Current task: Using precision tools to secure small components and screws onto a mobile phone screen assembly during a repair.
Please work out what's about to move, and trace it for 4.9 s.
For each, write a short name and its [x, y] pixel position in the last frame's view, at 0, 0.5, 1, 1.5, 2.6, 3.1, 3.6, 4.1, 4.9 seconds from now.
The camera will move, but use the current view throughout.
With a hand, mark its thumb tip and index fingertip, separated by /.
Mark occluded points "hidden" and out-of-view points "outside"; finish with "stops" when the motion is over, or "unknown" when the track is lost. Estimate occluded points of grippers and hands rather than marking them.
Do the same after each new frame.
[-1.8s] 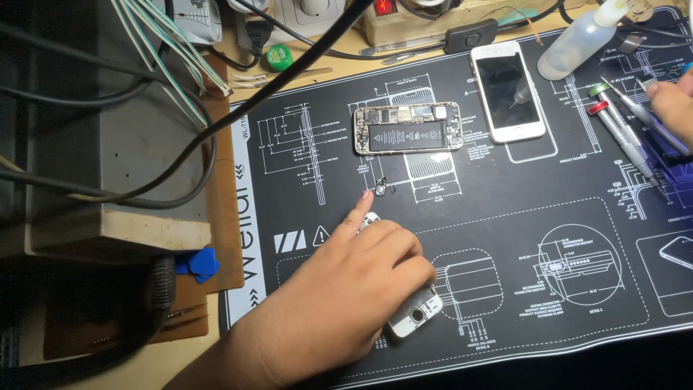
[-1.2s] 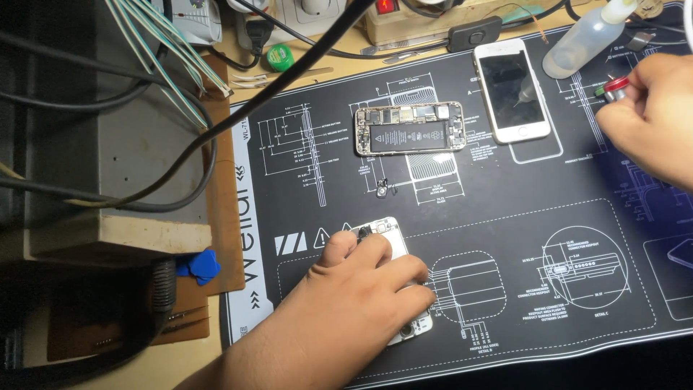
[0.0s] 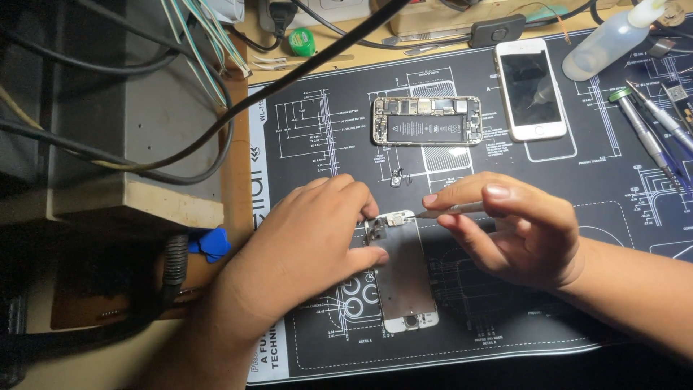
red-capped screwdriver: [460, 209] [449, 215] [444, 218] [442, 213] [430, 221] [437, 210] [446, 201] [487, 142] [481, 193]
left hand: [385, 260]/[369, 219] [383, 262]/[371, 225] [381, 260]/[371, 225] [383, 263]/[369, 224] [346, 202]/[325, 211] [345, 244]/[331, 228] [344, 244]/[335, 224] stops
right hand: [450, 222]/[494, 193] [441, 228]/[464, 201] [438, 230]/[456, 205] [438, 224]/[455, 195] [445, 232]/[444, 211] [432, 223]/[451, 192] [450, 215]/[476, 177] [466, 151]/[475, 128] [453, 196]/[447, 194]

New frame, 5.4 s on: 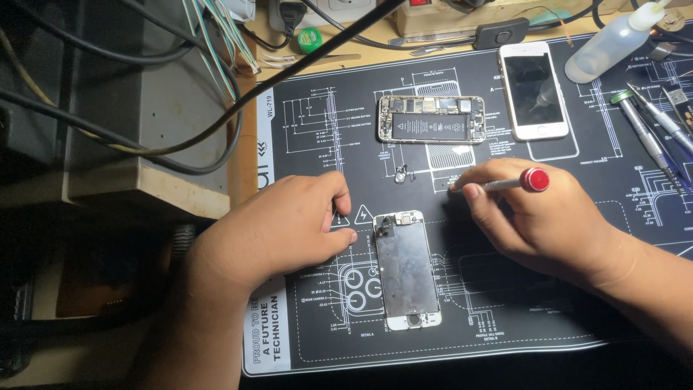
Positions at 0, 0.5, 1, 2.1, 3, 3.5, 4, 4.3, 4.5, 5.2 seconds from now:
red-capped screwdriver: [499, 185] [491, 197] [448, 200] [435, 211] [439, 199] [509, 143] [505, 140] [500, 160] [499, 181] [505, 183]
left hand: [351, 238]/[342, 217] [364, 243]/[363, 217] stops
right hand: [471, 191]/[461, 188] [456, 218]/[540, 136] [432, 219]/[477, 182] [430, 238]/[454, 200] [424, 225]/[465, 168] [480, 167]/[568, 62] [477, 154]/[485, 140] [470, 169]/[479, 166] [466, 180]/[472, 180] [474, 183]/[474, 174]

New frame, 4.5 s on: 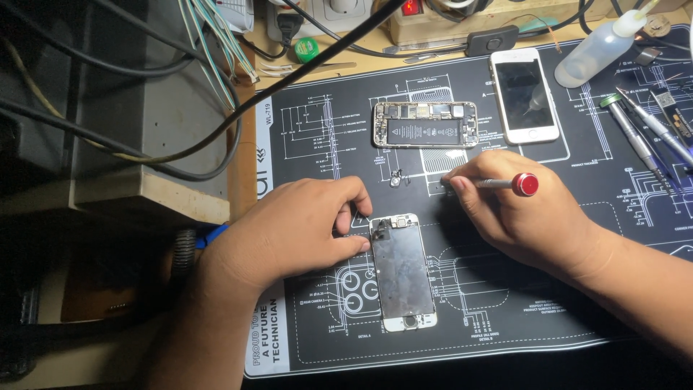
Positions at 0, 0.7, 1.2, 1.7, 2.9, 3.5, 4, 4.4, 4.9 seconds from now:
red-capped screwdriver: [491, 184] [496, 186] [451, 197] [425, 202] [425, 200] [416, 206] [415, 215] [419, 204] [421, 206]
right hand: [458, 184]/[465, 183] [466, 186]/[466, 178] [434, 215]/[502, 151] [423, 221]/[447, 178] [421, 221]/[447, 178] [422, 222]/[432, 183] [418, 230]/[425, 202] [423, 221]/[441, 183] [422, 220]/[446, 184]

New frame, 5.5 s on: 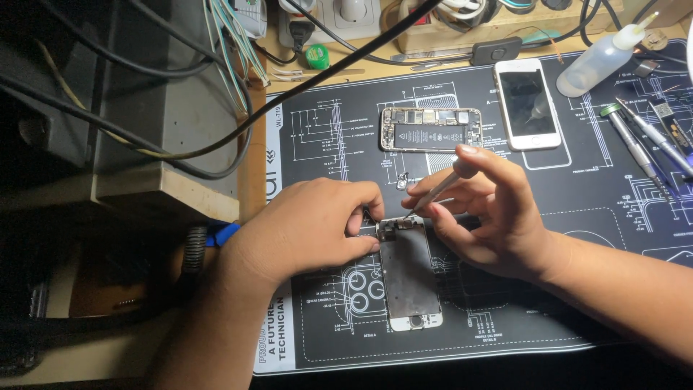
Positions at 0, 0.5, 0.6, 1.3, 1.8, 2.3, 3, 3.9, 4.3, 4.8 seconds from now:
red-capped screwdriver: [437, 191] [507, 133] [496, 137] [482, 167] [491, 171] [531, 152] [607, 134] [622, 140] stops
left hand: [375, 247]/[370, 225] [373, 246]/[370, 224] [374, 247]/[370, 225] [374, 246]/[370, 224] [374, 247]/[371, 225] [374, 247]/[371, 225] [375, 244]/[371, 225] [401, 227]/[379, 234] [392, 221]/[382, 239] [400, 239]/[389, 237]
right hand: [432, 213]/[461, 154] [479, 150]/[482, 140] [469, 153]/[472, 145] [451, 177]/[453, 177] [460, 176]/[443, 179] [481, 163]/[490, 150] [606, 161]/[624, 143] [429, 240]/[426, 220] [423, 237]/[426, 219] [418, 244]/[420, 220]

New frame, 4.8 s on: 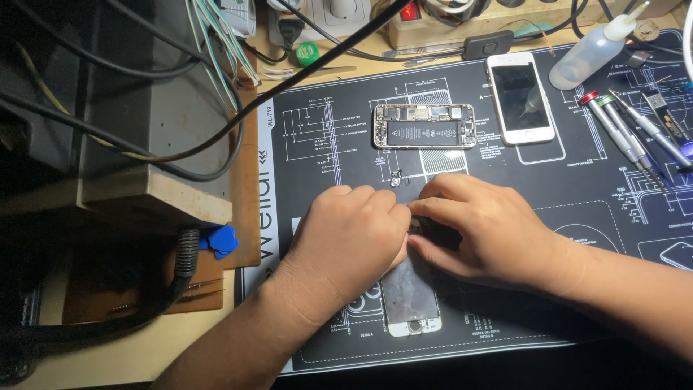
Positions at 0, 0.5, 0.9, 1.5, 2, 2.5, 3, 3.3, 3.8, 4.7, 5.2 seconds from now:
white phone screen assembly: [408, 277] [409, 278] [413, 242] [416, 233] stops
black tweezers: [637, 144] [637, 144] [637, 144] [636, 148] [642, 145] [608, 167] [525, 220] [503, 188] [538, 179] [530, 187] [530, 184]
small metal bracket: hidden hidden [433, 211] [430, 216] [428, 215] [427, 212] [432, 230] [431, 223] [433, 231] stops
left hand: [396, 236]/[385, 234] [398, 233]/[385, 231] [454, 263]/[407, 183] [407, 258]/[423, 203] [405, 255]/[422, 201] [410, 253]/[420, 207] [421, 260]/[431, 214] [424, 259]/[432, 211] [421, 264]/[435, 218] stops
right hand: [414, 240]/[415, 216] [418, 257]/[427, 239] [437, 239]/[452, 224] [640, 153]/[652, 155] [639, 158]/[648, 140] unknown

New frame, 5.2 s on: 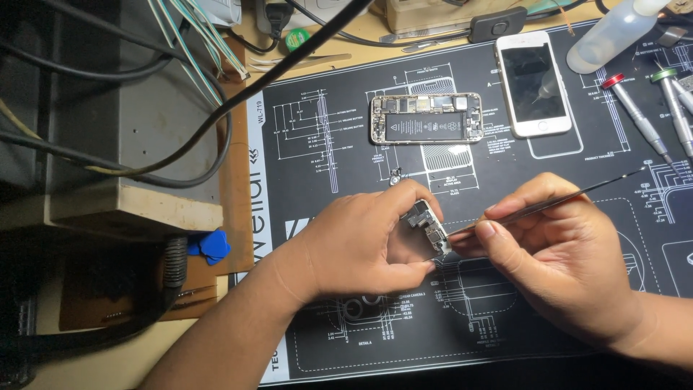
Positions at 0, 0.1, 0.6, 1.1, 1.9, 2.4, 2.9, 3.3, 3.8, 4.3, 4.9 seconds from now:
white phone screen assembly: [410, 239] [410, 239] [410, 240] [407, 242] [408, 241] [400, 244] [396, 254] [396, 250] [394, 256] [400, 257] [395, 260]
black tweezers: [538, 207] [538, 207] [522, 194] [518, 194] [492, 186] [489, 174] [492, 178] [489, 181] [576, 146] [508, 193] [560, 144]
small metal bracket: [434, 235] [434, 235] [433, 235] [430, 236] [432, 237] [429, 225] [431, 226] [427, 228] [432, 228] [434, 228] [483, 190]
left hand: [420, 269]/[431, 221] [422, 269]/[432, 220] [425, 269]/[429, 220] [428, 272]/[429, 223] [433, 276]/[437, 216] [411, 235]/[436, 218] [420, 226]/[433, 219] [417, 236]/[436, 221] [422, 228]/[432, 220] [424, 236]/[433, 224] [421, 239]/[430, 236]
right hand: [485, 232]/[494, 221] [484, 233]/[494, 222] [479, 226]/[485, 214] [477, 229]/[478, 217] [468, 214]/[467, 205] [468, 201]/[465, 191] [469, 202]/[468, 195] [466, 208]/[464, 200] [543, 170]/[545, 198] [447, 229]/[515, 227] [494, 199]/[565, 190]

